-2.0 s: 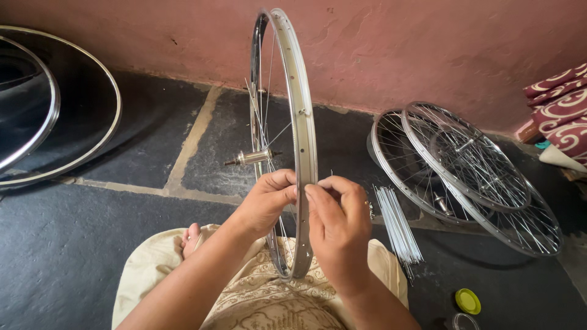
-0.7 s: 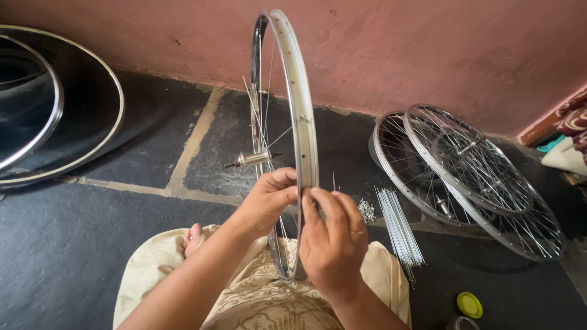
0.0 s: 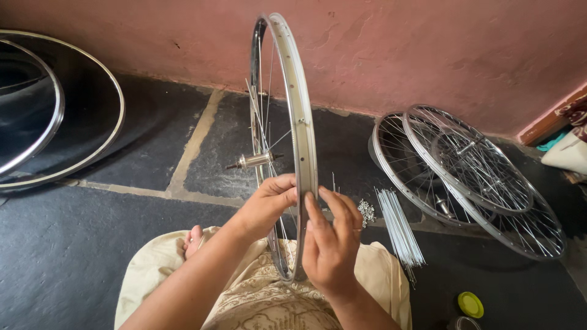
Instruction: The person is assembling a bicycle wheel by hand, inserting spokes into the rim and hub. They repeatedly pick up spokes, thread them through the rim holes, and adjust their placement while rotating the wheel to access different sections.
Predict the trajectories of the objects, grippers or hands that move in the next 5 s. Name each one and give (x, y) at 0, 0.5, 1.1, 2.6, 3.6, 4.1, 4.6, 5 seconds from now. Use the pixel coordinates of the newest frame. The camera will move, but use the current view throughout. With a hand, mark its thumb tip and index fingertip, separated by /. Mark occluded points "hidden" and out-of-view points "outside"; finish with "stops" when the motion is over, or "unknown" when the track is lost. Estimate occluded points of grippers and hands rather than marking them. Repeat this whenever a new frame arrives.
partly laced silver bicycle wheel: (283, 148) (278, 150) (283, 150) (286, 146) (273, 151) (271, 135) (278, 136) (288, 144)
left hand: (300, 193)/(311, 190) (295, 191)/(306, 196) (301, 194)/(309, 204) (297, 189)/(306, 181) (222, 233)/(243, 185) (196, 176)/(220, 136) (197, 177)/(222, 141) (214, 205)/(234, 175)
right hand: (313, 224)/(312, 198) (284, 289)/(292, 239) (283, 291)/(286, 244) (278, 285)/(285, 238) (284, 246)/(287, 222) (275, 201)/(270, 186) (235, 223)/(229, 216) (274, 150)/(269, 134)

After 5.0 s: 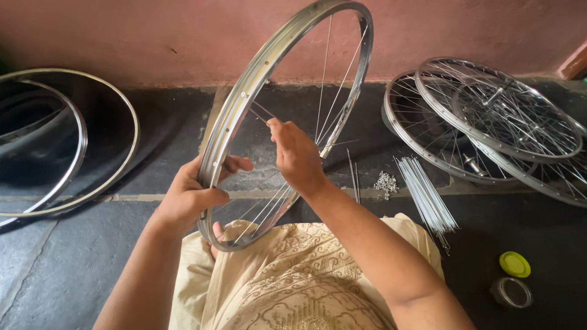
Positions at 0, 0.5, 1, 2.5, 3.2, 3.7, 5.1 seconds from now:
partly laced silver bicycle wheel: (286, 126) (284, 126) (289, 127) (230, 118) (270, 128) (302, 132) (278, 134)
left hand: (224, 200)/(238, 167) (231, 206)/(238, 177) (256, 232)/(259, 211) (196, 204)/(202, 157) (249, 213)/(253, 186) (308, 195)/(328, 183) (300, 177)/(309, 178)
right hand: (276, 135)/(267, 120) (285, 125)/(297, 134) (293, 126)/(293, 119) (380, 192)/(380, 193) (340, 199)/(341, 199) (302, 294)/(302, 282) (308, 281)/(306, 274)

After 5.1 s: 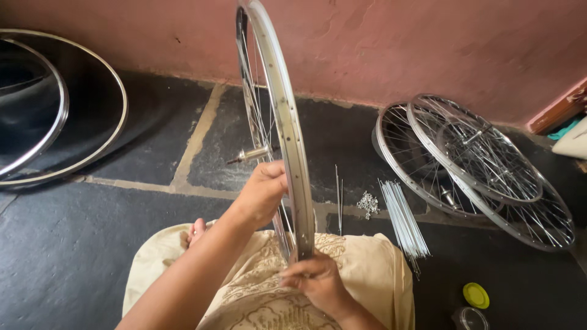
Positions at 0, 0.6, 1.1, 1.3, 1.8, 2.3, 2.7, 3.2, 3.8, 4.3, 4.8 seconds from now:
small metal spoke nipple: hidden hidden (342, 198) (305, 178) hidden hidden hidden hidden (310, 179) (291, 179) hidden
left hand: (293, 182)/(301, 184) (293, 178)/(301, 181) (297, 172)/(303, 173) (296, 172)/(301, 171) (295, 172)/(302, 169) (291, 175)/(299, 170) (291, 177)/(301, 174) (296, 174)/(306, 170) (296, 173)/(305, 171) (284, 175)/(297, 170) (298, 174)/(304, 170)
right hand: (285, 285)/(284, 277) (284, 283)/(284, 277) (344, 208)/(345, 196) (311, 186)/(309, 175) (303, 177)/(302, 165) (298, 179)/(298, 168) (298, 186)/(296, 176) (305, 185)/(303, 172) (315, 180)/(319, 175) (294, 183)/(296, 175) (304, 178)/(307, 169)

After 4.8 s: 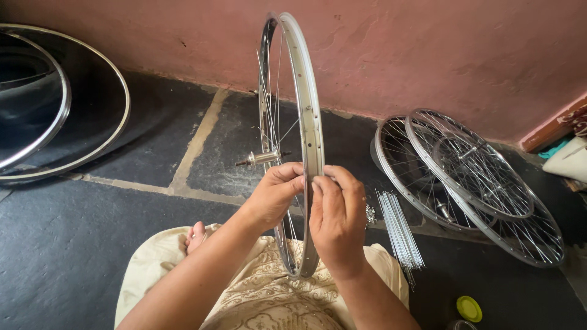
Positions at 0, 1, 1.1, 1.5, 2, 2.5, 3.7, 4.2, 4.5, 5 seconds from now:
partly laced silver bicycle wheel: (290, 147) (293, 148) (293, 147) (293, 146) (296, 150) (298, 151) (295, 150) (297, 150) (296, 146) (276, 135)
left hand: (305, 180)/(311, 176) (307, 180)/(312, 176) (306, 182)/(312, 177) (308, 180)/(318, 176) (309, 181)/(321, 177) (312, 180)/(320, 187) (314, 181)/(322, 188) (319, 178)/(331, 182) (334, 200)/(320, 161) (236, 190)/(252, 146)
right hand: (315, 184)/(318, 176) (316, 187)/(319, 176) (317, 193)/(317, 179) (325, 201)/(319, 183) (320, 211)/(325, 191) (315, 207)/(314, 187) (280, 203)/(279, 191) (279, 207)/(278, 194) (277, 213)/(277, 199) (284, 219)/(285, 207)

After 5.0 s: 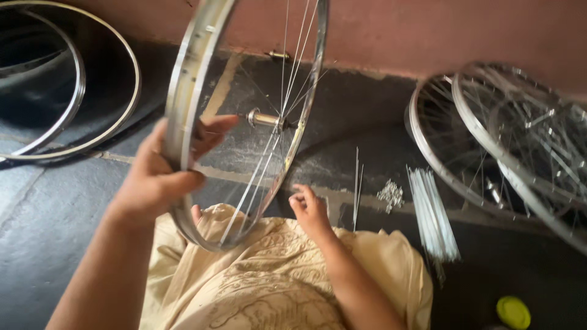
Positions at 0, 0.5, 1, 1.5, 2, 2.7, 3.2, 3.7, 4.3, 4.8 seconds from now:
partly laced silver bicycle wheel: (248, 110) (252, 109) (253, 106) (252, 105) (240, 103) (248, 103) (255, 122) (242, 124) (254, 110) (257, 104)
left hand: (199, 180)/(215, 126) (173, 185)/(195, 131) (176, 192)/(193, 147) (174, 195)/(190, 154) (183, 194)/(205, 145) (207, 218)/(218, 179) (234, 166)/(226, 111) (180, 211)/(194, 154) (168, 193)/(188, 140) (172, 189)/(192, 138)
right hand: (293, 199)/(295, 185) (306, 122)/(309, 120) (301, 95)/(302, 94) (313, 89)/(314, 77) (241, 125)/(208, 102) (239, 119)/(241, 112) (253, 134)/(247, 122) (326, 162)/(326, 154) (376, 207)/(390, 204) (391, 196)/(394, 197)

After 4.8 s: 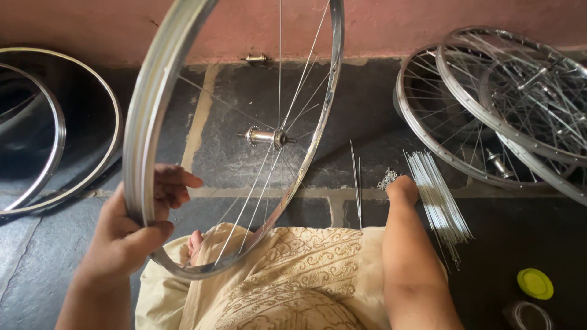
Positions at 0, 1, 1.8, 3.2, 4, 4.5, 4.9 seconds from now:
partly laced silver bicycle wheel: (237, 124) (281, 139) (283, 150) (231, 158) (220, 158) stops
left hand: (164, 230)/(174, 173) (272, 220)/(301, 201) (301, 233)/(310, 231) (276, 194)/(288, 194) (267, 190)/(276, 191) (262, 194)/(271, 192) (267, 195)/(276, 190)
right hand: (395, 183)/(398, 183) (281, 310)/(276, 298) (296, 328)/(289, 317) (292, 218)/(275, 208) (266, 223)/(253, 218) stops

